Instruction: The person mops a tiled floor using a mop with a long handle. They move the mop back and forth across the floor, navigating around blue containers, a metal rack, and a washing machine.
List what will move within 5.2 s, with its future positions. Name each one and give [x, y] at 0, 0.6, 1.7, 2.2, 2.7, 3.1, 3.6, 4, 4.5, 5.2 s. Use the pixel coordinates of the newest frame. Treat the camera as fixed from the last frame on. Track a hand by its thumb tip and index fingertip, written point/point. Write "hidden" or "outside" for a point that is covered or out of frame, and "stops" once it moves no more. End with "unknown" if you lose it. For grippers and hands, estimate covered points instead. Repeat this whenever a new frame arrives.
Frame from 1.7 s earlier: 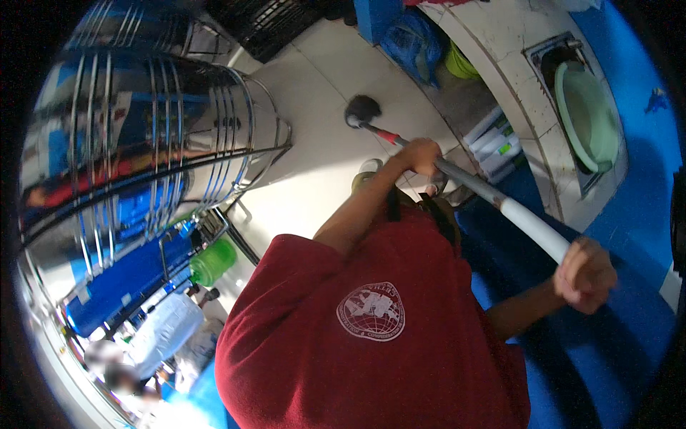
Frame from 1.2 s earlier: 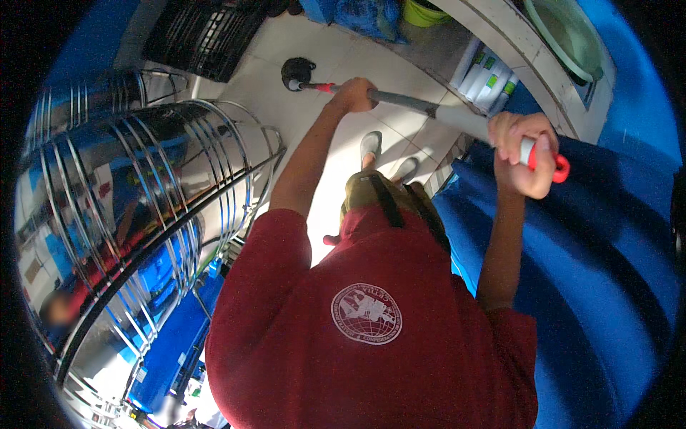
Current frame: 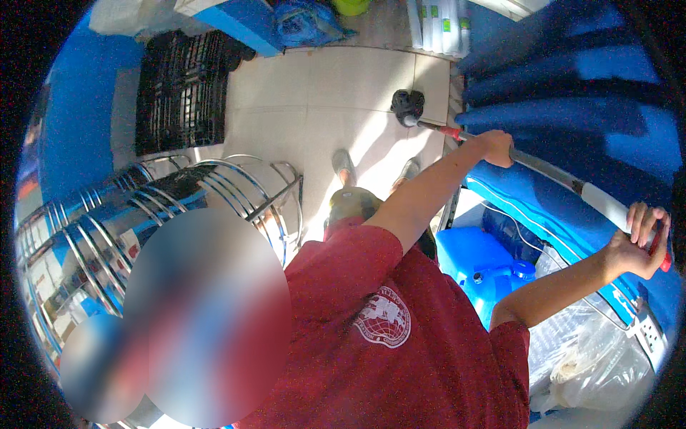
long-handled mop with gray and red handle: [523, 159] [337, 101] [499, 220] [530, 206] [457, 133] [320, 95] [307, 101] [419, 176] [411, 280] [471, 175]
left hand: [504, 162]/[501, 155] [343, 115]/[341, 111] [471, 215]/[479, 213] [505, 207]/[499, 199] [430, 144]/[426, 140] [318, 112]/[315, 108] [301, 119]/[302, 114] [406, 183]/[406, 181] [403, 264]/[405, 262] [449, 171]/[455, 170]
right hand: [660, 235]/[656, 207] [476, 40]/[455, 50] [584, 382]/[604, 358] [620, 339]/[626, 324] [616, 209]/[614, 196] [441, 70]/[409, 72] [427, 103]/[395, 115] [510, 378]/[492, 352] outside [497, 353]/[502, 308]

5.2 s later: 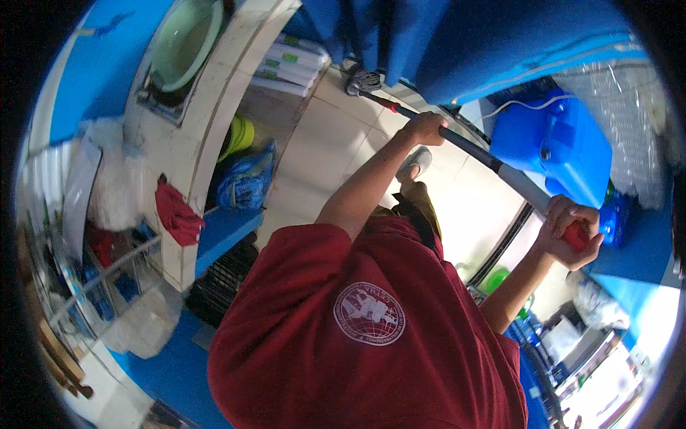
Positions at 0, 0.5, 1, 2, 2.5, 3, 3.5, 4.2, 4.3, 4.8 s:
long-handled mop with gray and red handle: [454, 139] [351, 116] [286, 219] [377, 143] [373, 103] [296, 213] [255, 215] [273, 141] [282, 113] [344, 26]
left hand: [440, 139]/[441, 132] [363, 115]/[363, 118] [302, 214]/[299, 212] [390, 141]/[388, 134] [378, 110]/[374, 112] [312, 207]/[304, 209] [279, 206]/[280, 211] [304, 161]/[295, 163] [313, 135]/[302, 137] [366, 54]/[363, 58]
right hand: [603, 243]/[575, 216] outside [272, 133]/[269, 159] [582, 44]/[538, 68] outside [282, 165]/[297, 180] [191, 181]/[220, 184] [242, 41]/[254, 48] outside/[269, 5] unknown

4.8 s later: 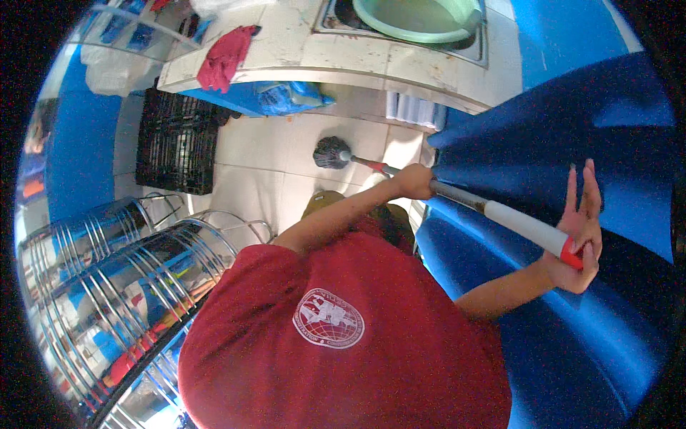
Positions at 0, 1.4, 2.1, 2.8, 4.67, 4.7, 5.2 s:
long-handled mop with gray and red handle: [444, 190] [232, 200] [436, 281] [269, 204] [337, 195] [324, 193] [221, 211]
left hand: [431, 194]/[428, 190] [244, 193]/[244, 188] [438, 271]/[435, 262] [299, 200]/[299, 197] [356, 199]/[354, 196] [340, 195]/[339, 192] [243, 204]/[240, 201]
right hand: [594, 250]/[573, 243] [247, 235]/[233, 230] [512, 414]/[506, 400] [303, 210]/[290, 208] [469, 191]/[461, 202] [433, 179]/[429, 192] [216, 216]/[216, 223]

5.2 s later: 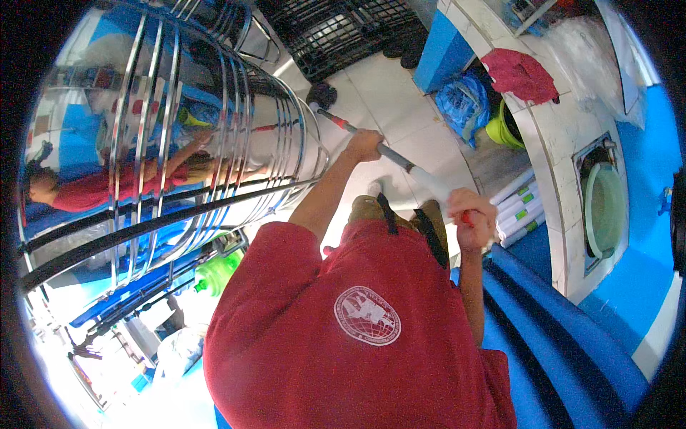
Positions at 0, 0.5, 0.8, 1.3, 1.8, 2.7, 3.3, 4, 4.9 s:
long-handled mop with gray and red handle: [390, 154] [399, 126] [444, 149] [486, 181] [413, 126] [391, 166] [495, 277] [477, 224] [425, 139]
left hand: [376, 152]/[376, 146] [383, 134]/[380, 119] [420, 142]/[413, 139] [458, 166]/[452, 170] [402, 122]/[394, 122] [390, 151]/[381, 149] [473, 255]/[465, 249] [453, 205]/[452, 202] [413, 134]/[405, 135]
right hand: [471, 214]/[454, 210] [480, 157]/[471, 163] [526, 199]/[522, 206] [588, 265]/[569, 266] [492, 170]/[495, 179] [452, 242]/[458, 254] [562, 361]/[554, 362] [563, 328]/[545, 316] [503, 200]/[483, 171]

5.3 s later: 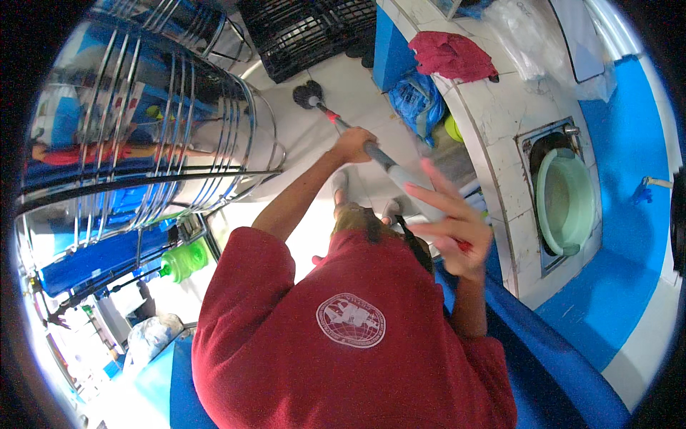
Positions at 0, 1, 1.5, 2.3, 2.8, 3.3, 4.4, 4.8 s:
long-handled mop with gray and red handle: [378, 156] [403, 175] [324, 124] [345, 33] [360, 24] [359, 52] [319, 216] [340, 209]
left hand: [374, 153]/[373, 146] [393, 177]/[396, 172] [340, 132]/[341, 127] [350, 62]/[346, 63] [358, 59]/[358, 57] [366, 73]/[362, 69] [330, 210]/[330, 212] [350, 212]/[350, 213]
right hand: [437, 242]/[414, 222] [529, 282]/[493, 281] [382, 252]/[385, 250] outside/[424, 3] outside outside/[462, 9] [301, 108]/[345, 131] [370, 97]/[397, 125]

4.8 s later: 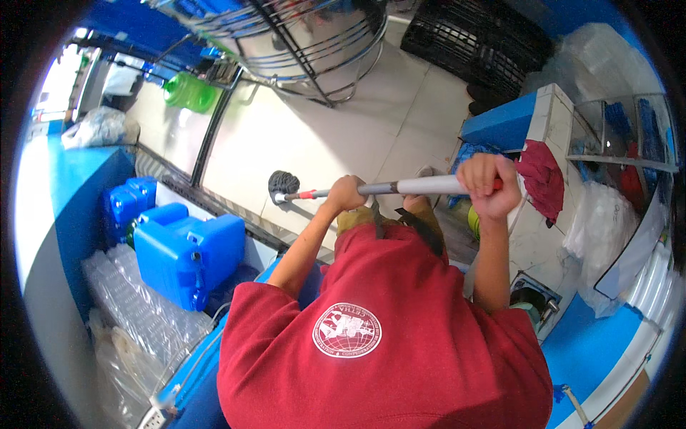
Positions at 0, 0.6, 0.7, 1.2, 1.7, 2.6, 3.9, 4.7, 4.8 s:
long-handled mop with gray and red handle: [374, 189] [493, 151] [491, 126] [485, 55] [460, 7] [472, 130] [470, 35] [483, 66] [483, 71]
left hand: [365, 194]/[363, 194] [463, 161]/[468, 154] [464, 133]/[468, 126] [463, 69]/[459, 66] [449, 32]/[443, 31] [440, 135]/[445, 135] [447, 59]/[446, 58] [460, 76]/[459, 74] [459, 81]/[459, 78]
right hand: [507, 158]/[496, 192] [594, 228]/[580, 246] [569, 189]/[562, 210] [572, 111]/[572, 125] outside/[520, 17] [561, 217]/[526, 224] [558, 61]/[527, 75] [567, 124]/[540, 129] [567, 137]/[539, 143]

